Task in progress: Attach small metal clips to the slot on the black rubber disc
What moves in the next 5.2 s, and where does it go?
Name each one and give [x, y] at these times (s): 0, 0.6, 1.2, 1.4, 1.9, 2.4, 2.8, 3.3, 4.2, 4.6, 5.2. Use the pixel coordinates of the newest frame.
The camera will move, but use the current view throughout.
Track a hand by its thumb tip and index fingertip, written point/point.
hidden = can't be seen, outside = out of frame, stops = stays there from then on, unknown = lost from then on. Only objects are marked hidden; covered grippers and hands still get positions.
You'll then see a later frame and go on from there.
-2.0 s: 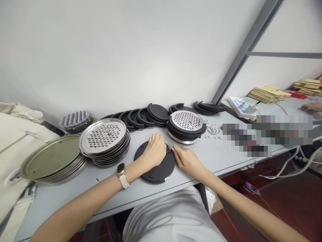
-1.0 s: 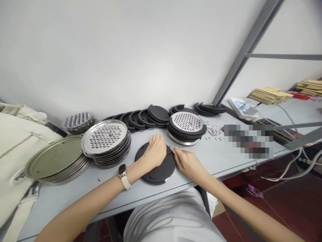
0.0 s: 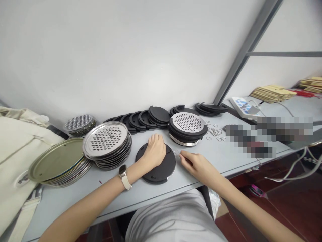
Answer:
small metal clip: [178, 155] [173, 152] [171, 147] stops
right hand: [180, 156]/[183, 163] [178, 152]/[176, 156] [176, 151]/[170, 147] [176, 151]/[170, 147] [175, 150]/[172, 147] [175, 151]/[172, 148] [175, 151]/[171, 147] [175, 151]/[171, 148] stops

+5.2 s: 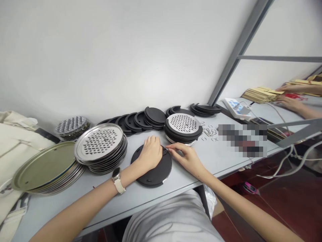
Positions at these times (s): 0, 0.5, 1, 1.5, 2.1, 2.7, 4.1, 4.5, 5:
right hand: [171, 150]/[165, 148] [171, 150]/[165, 147] [170, 151]/[166, 147] [169, 148]/[167, 149] [169, 149]/[167, 149] [169, 149]/[168, 150] [170, 151]/[167, 150] [170, 152]/[168, 150] [170, 155]/[169, 154]

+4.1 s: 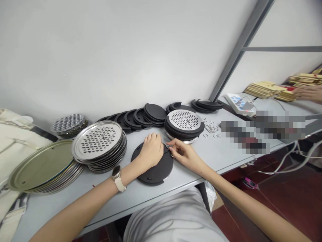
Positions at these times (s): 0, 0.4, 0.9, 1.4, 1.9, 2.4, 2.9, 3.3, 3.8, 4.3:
right hand: [170, 148]/[168, 147] [171, 150]/[169, 148] [171, 153]/[170, 151] [171, 149]/[171, 148] [170, 149]/[170, 150] [170, 150]/[169, 150] [170, 151]/[169, 148] [170, 150]/[170, 152] [171, 153]/[170, 155] [171, 153]/[171, 156]

